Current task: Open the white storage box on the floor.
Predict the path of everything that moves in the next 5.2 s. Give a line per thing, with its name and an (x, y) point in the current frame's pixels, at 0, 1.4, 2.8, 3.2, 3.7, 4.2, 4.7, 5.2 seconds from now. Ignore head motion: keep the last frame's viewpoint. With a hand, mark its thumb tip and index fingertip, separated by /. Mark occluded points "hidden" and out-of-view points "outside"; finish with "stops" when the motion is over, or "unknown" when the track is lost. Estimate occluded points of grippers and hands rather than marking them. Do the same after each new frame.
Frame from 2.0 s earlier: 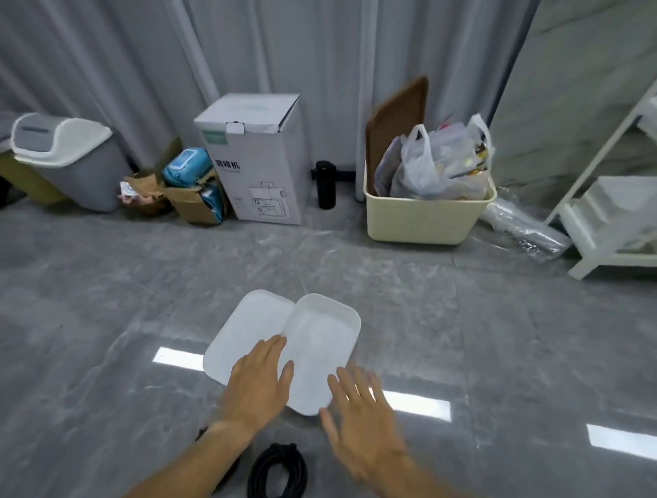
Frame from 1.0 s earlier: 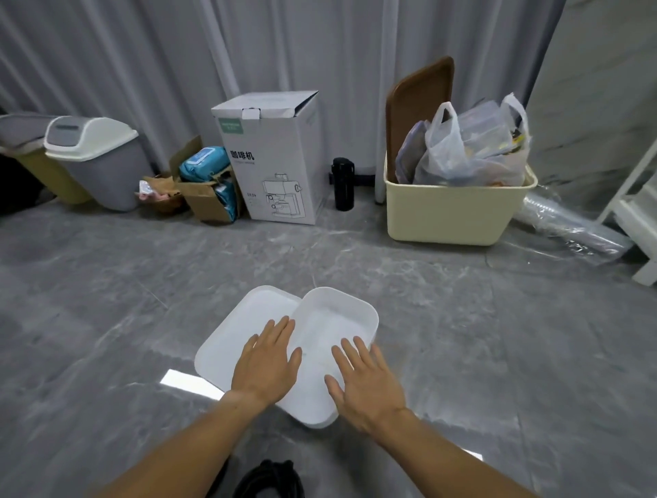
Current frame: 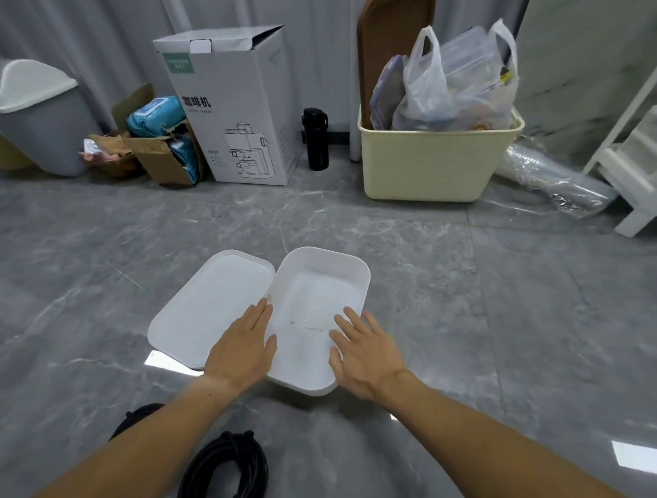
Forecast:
white storage box: (313, 318) (473, 337) (478, 316) stops
white box lid: (210, 308) (210, 308) (210, 308) (210, 308) (210, 308) (210, 308) (258, 300) (302, 308)
left hand: (274, 330)/(266, 299) (450, 360)/(433, 319) (444, 338)/(437, 303) (379, 323)/(369, 292) (254, 321)/(239, 291) (232, 343)/(228, 321) (271, 337)/(271, 333) (331, 342)/(331, 324)
right hand: (331, 344)/(330, 322) (533, 361)/(524, 318) (534, 335)/(526, 300) (467, 297)/(463, 264) (283, 310)/(282, 278) (259, 328)/(260, 298) (310, 308)/(311, 280) (403, 294)/(404, 264)

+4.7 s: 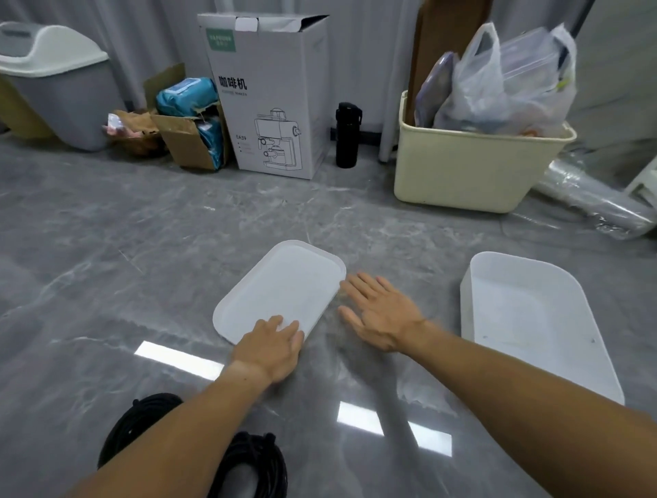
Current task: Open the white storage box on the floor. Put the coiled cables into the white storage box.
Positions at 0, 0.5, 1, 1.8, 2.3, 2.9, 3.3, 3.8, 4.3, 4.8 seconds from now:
white box lid: (280, 293) (330, 306) (381, 317) (386, 315) stops
medium coiled black cable: (142, 426) (142, 426) (142, 426) (142, 426) (142, 426) (142, 426) (150, 437) (155, 427) (187, 378) (333, 316)
left hand: (294, 332)/(292, 329) (358, 344)/(357, 325) (422, 358)/(414, 339) (395, 300)/(381, 272) (261, 323)/(244, 295) (163, 397)/(145, 363) (193, 445)/(161, 381) (189, 449)/(167, 382) (221, 407)/(205, 335) (354, 345)/(341, 282)
right hand: (341, 305)/(342, 275) (445, 299)/(445, 268) (499, 313)/(499, 283) (440, 306)/(442, 277) (303, 335)/(307, 293) (205, 399)/(214, 348) (188, 424)/(196, 369) (203, 410)/(210, 359) (260, 366)/(263, 321) (395, 308)/(395, 273)

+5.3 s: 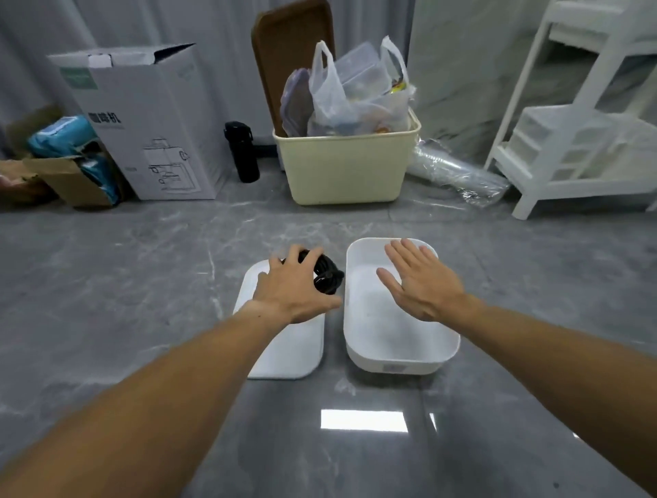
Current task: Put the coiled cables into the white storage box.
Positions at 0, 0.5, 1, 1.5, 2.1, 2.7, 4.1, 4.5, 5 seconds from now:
medium coiled black cable: (316, 273) (388, 262) (384, 268) (380, 271) (373, 272) stops
large coiled black cable: outside outside outside outside outside outside (146, 496) (145, 495) (168, 429)
left hand: (336, 296)/(324, 248) (400, 284)/(390, 244) (403, 282)/(392, 252) (403, 284)/(386, 254) (332, 285)/(311, 244) (195, 374)/(162, 322) outside/(151, 441) outside/(157, 441) (202, 459)/(186, 387)
right hand: (382, 270)/(389, 243) (413, 266)/(417, 242) (408, 266)/(409, 242) (405, 268)/(410, 243) (357, 266)/(365, 238) (223, 342)/(231, 299) (178, 411)/(189, 363) (183, 407)/(196, 355) (237, 361)/(245, 318)

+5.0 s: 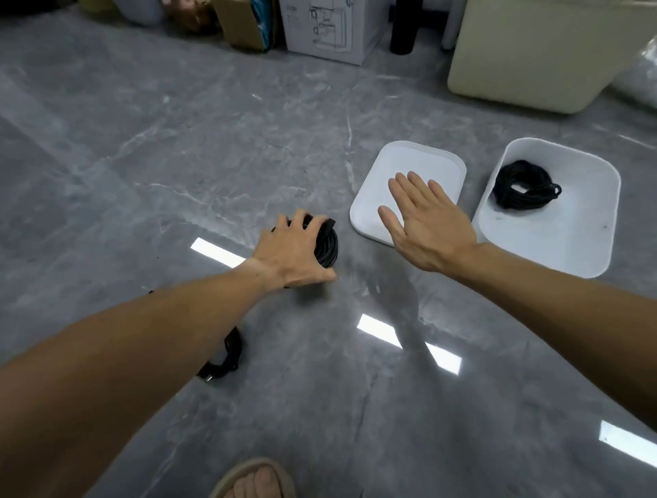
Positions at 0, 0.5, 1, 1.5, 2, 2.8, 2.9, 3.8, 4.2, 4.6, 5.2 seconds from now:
large coiled black cable: (306, 246) (405, 200) (511, 190) (537, 204) (520, 225) (509, 231) stops
left hand: (335, 273)/(325, 221) (429, 232)/(432, 175) (538, 218)/(545, 157) (568, 229)/(572, 171) (549, 248)/(547, 200) (540, 258)/(531, 206) (540, 259)/(533, 205) (541, 253)/(551, 197) (555, 243)/(553, 187) (522, 197)/(511, 150) (380, 172)/(366, 126)
right hand: (385, 209)/(395, 177) (496, 206)/(511, 176) (585, 221)/(605, 196) (592, 221)/(610, 193) (580, 227)/(598, 199) (577, 227)/(596, 201) (577, 226)/(598, 200) (574, 226)/(597, 202) (576, 225)/(598, 199) (550, 190)/(573, 159) (409, 172)/(423, 140)

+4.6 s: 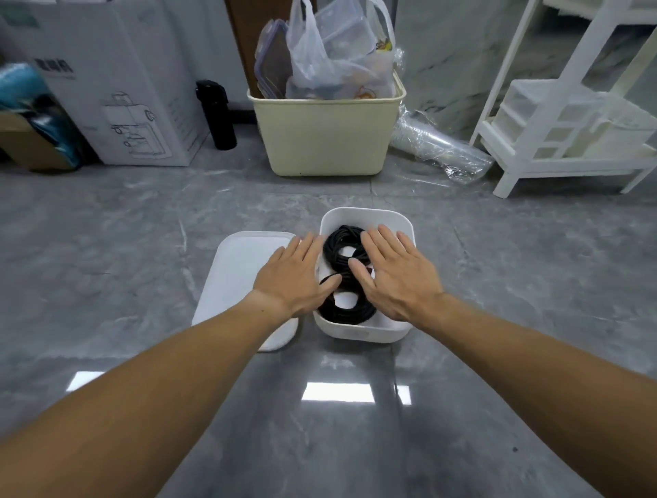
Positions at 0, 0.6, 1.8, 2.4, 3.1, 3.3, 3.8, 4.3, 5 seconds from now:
small coiled black cable: hidden hidden outside outside outside outside (33, 393) (162, 306) (319, 239)
left hand: (339, 271)/(319, 229) (188, 293)/(163, 248) outside outside outside outside (83, 399)/(66, 358) (199, 321)/(186, 290) (344, 259)/(325, 218)
right hand: (354, 261)/(365, 227) (213, 289)/(227, 247) outside outside outside outside/(21, 380) (149, 333)/(166, 280) (241, 277)/(256, 237) (371, 261)/(383, 230)

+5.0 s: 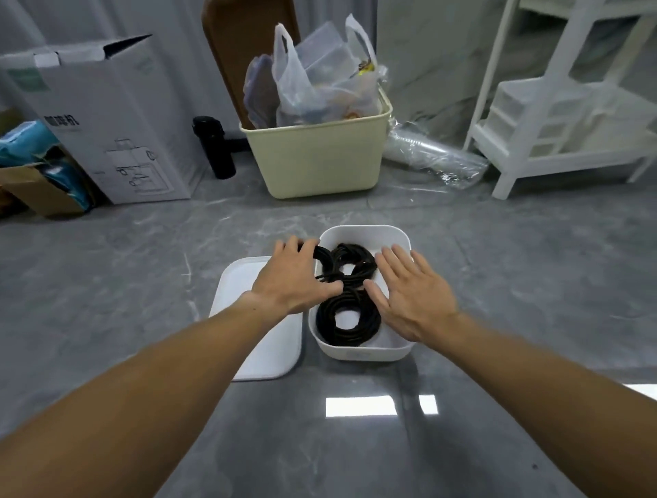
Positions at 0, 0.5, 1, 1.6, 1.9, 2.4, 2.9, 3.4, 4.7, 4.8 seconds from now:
small coiled black cable: (313, 264) (354, 254) (354, 250) (355, 260) (350, 254) stops
left hand: (341, 281)/(319, 241) (376, 264)/(355, 235) (376, 261)/(363, 231) (364, 266)/(361, 237) (367, 264)/(358, 234) (365, 260)/(352, 239) (365, 259)/(349, 234) (341, 270)/(327, 242) (95, 382)/(57, 351) (78, 406)/(39, 375)
right hand: (367, 281)/(378, 247) (378, 289)/(387, 257) (378, 290)/(386, 259) (374, 289)/(383, 259) (372, 290)/(382, 258) (364, 285)/(374, 254) (364, 288)/(374, 258) (358, 277)/(371, 246) (145, 371)/(162, 317) (134, 379)/(152, 326)

